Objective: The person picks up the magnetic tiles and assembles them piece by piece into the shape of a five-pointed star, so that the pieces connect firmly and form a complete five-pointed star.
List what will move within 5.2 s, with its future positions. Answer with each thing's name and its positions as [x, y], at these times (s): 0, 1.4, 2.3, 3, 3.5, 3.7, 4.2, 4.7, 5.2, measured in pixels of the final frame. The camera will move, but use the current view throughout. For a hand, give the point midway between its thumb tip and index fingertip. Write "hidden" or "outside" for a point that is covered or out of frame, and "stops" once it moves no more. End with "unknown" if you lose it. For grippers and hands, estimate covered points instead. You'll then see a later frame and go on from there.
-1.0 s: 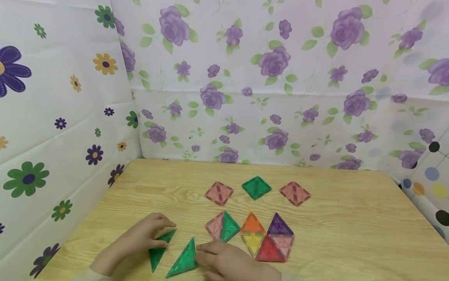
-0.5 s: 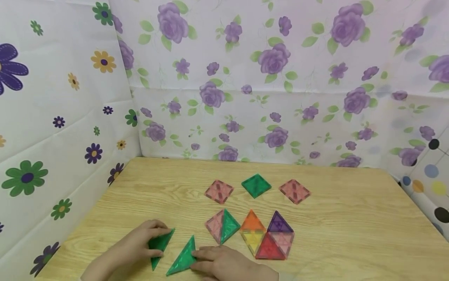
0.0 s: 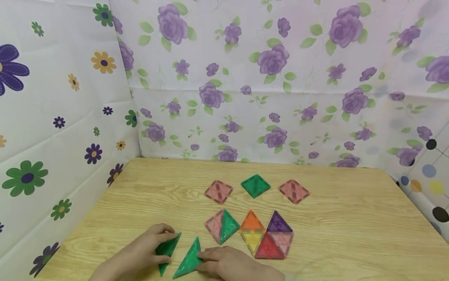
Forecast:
green triangle magnetic tile: [167, 250] [196, 271] [207, 274] [209, 277] [208, 276] [204, 272] stops
green triangle magnetic tile: [190, 261] [217, 269] [220, 270] [221, 270] stops
left hand: [176, 245] [203, 266] [212, 271] [212, 269] [209, 266] [214, 250] [224, 232] [222, 231] [219, 226]
right hand: [198, 273] outside [222, 269] [221, 266] [221, 263] [223, 259] [247, 237] [268, 229] [271, 228]

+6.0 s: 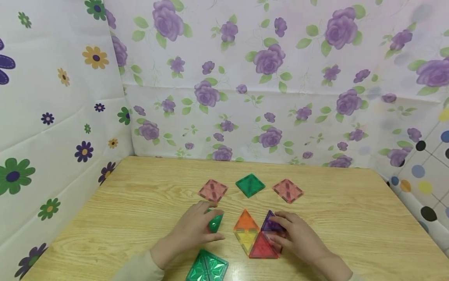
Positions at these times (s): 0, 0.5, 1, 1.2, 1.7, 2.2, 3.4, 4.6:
left hand: [222, 223] [241, 230] [249, 241] [248, 239] [246, 236] [242, 234] [242, 235] [237, 221]
right hand: [266, 225] [271, 223] [272, 227] [271, 233] [272, 233] [273, 232] [274, 226] [275, 220]

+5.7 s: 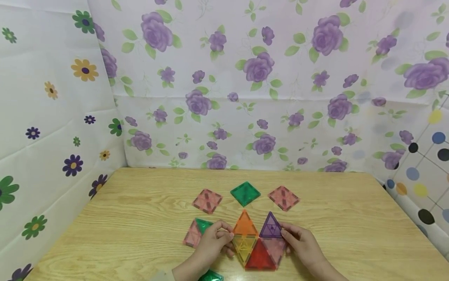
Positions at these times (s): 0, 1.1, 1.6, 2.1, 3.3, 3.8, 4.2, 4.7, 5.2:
left hand: [233, 230] [236, 230] [237, 232] [238, 230] [244, 238] [244, 238] [246, 241] [246, 243] [244, 239]
right hand: [276, 224] [270, 225] [267, 227] [266, 226] [264, 231] stops

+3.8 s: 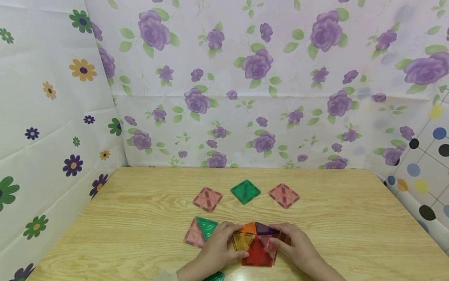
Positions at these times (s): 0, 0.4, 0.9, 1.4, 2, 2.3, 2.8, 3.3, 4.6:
left hand: [244, 236] [246, 239] [246, 241] [244, 237] [244, 236] [239, 229] [232, 201] [246, 191] [273, 202]
right hand: [264, 230] [264, 232] [264, 231] [263, 230] [263, 231] [265, 226] [268, 198] [278, 188] [280, 197]

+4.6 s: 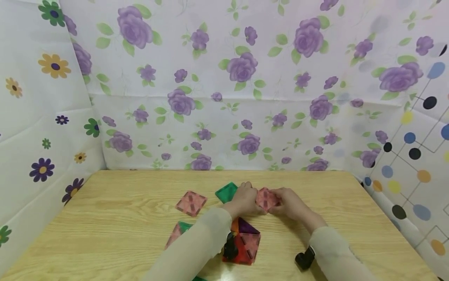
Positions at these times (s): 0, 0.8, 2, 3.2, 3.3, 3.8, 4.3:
pink two-triangle tile square: [267, 200] [266, 201] [255, 205] [249, 215] stops
left hand: [258, 205] [259, 201] [248, 203] [241, 212] [241, 212] [239, 212] [233, 201]
right hand: [264, 199] [269, 191] [261, 197] [253, 205] [252, 205] [252, 206] [255, 197]

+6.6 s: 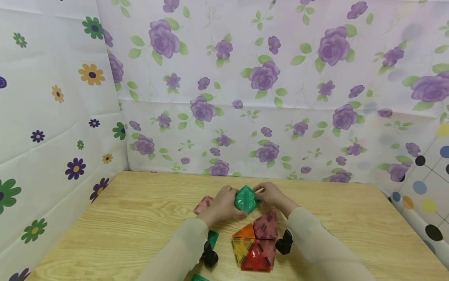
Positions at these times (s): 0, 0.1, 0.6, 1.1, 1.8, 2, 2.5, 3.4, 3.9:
green two-triangle tile square: [246, 200] [246, 198] [246, 187] [252, 193] [263, 215] [269, 230] [279, 252] [281, 257] [279, 255]
left hand: [241, 201] [240, 199] [240, 185] [236, 183] [245, 211] [250, 226] [263, 255] [271, 262] [272, 262]
right hand: [251, 192] [251, 189] [252, 180] [259, 183] [272, 203] [274, 213] [277, 231] [279, 239] [278, 239]

